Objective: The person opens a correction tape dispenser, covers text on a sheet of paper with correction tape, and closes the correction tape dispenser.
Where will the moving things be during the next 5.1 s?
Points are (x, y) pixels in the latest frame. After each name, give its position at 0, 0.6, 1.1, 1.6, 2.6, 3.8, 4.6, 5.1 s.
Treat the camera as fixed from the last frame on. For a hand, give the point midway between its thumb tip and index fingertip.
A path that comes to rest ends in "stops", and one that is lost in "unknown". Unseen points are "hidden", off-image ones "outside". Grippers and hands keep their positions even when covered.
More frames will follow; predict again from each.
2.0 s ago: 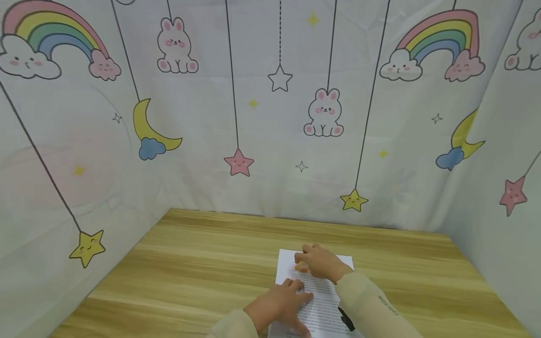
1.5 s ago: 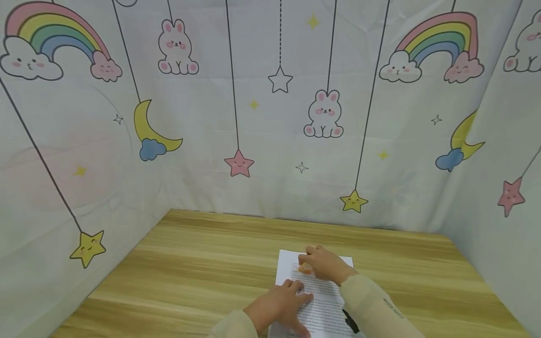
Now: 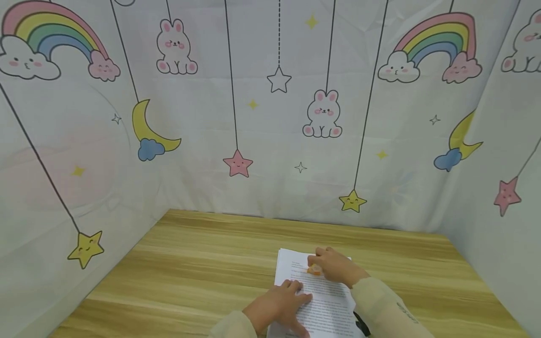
orange correction tape dispenser: (314, 270) (325, 267) (333, 267) (334, 269) (329, 271) (332, 272) (339, 273) (343, 273)
right hand: (311, 265) (322, 262) (329, 261) (330, 263) (325, 265) (327, 265) (335, 266) (339, 267)

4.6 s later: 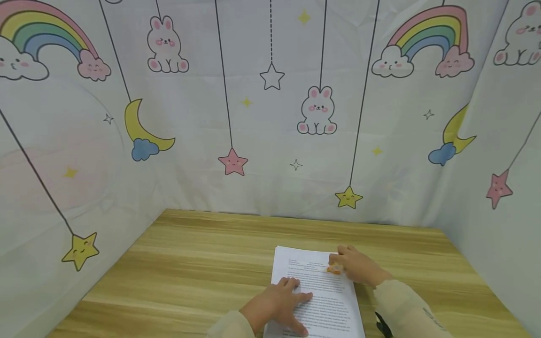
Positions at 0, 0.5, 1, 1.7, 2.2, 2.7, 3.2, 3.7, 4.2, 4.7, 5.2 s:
orange correction tape dispenser: (335, 269) (339, 269) (341, 270) (348, 270) (364, 269) (355, 264) (338, 266) (322, 269) (305, 267) (315, 267) (314, 269)
right hand: (331, 262) (335, 263) (337, 263) (344, 265) (360, 264) (350, 260) (335, 261) (319, 263) (303, 261) (311, 261) (310, 264)

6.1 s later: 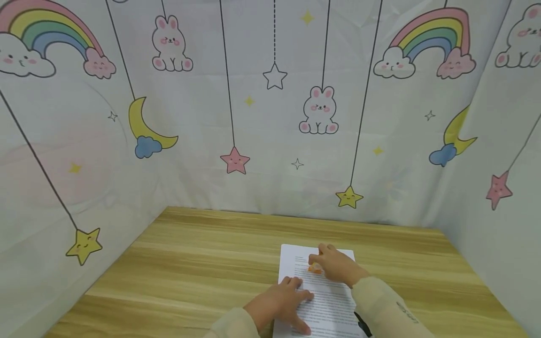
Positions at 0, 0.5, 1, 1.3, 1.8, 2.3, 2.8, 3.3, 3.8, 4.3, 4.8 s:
orange correction tape dispenser: (315, 269) (319, 269) (322, 269) (324, 270) (328, 270) (332, 271) (336, 271) (339, 272) (347, 270) (344, 272) (340, 272)
right hand: (312, 263) (316, 263) (318, 263) (320, 264) (324, 263) (327, 264) (332, 265) (334, 264) (344, 264) (340, 267) (334, 266)

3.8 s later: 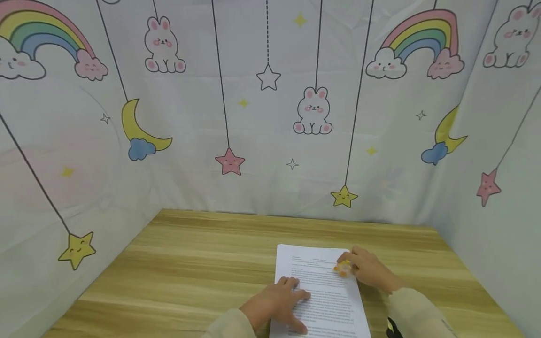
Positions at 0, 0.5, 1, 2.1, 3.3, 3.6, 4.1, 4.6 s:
right hand: (340, 263) (336, 265) (329, 265) (326, 266) (336, 267) (338, 267) (342, 267) (344, 269)

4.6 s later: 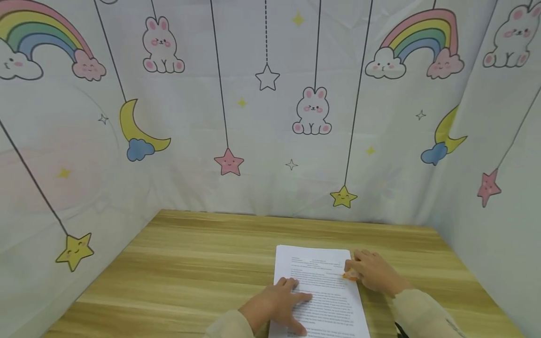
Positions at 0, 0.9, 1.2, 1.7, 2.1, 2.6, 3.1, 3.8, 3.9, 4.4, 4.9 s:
orange correction tape dispenser: (351, 274) (356, 271) (349, 272) (338, 270) (324, 270) (307, 270) (298, 270) (297, 270) (297, 271) (299, 271) (304, 272)
right hand: (343, 270) (350, 265) (343, 267) (333, 266) (319, 266) (303, 265) (293, 266) (293, 266) (292, 265) (294, 266) (298, 267)

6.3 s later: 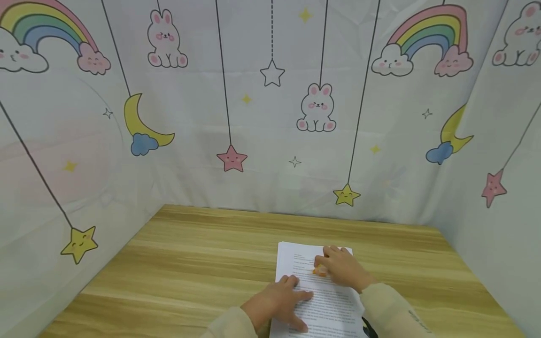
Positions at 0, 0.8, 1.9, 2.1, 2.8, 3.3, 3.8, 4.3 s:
orange correction tape dispenser: (320, 270) (325, 271) (330, 272) (331, 272) (342, 267) (339, 270) (334, 272) (320, 271)
right hand: (314, 265) (319, 265) (325, 266) (326, 265) (336, 264) (334, 266) (329, 268) (314, 267)

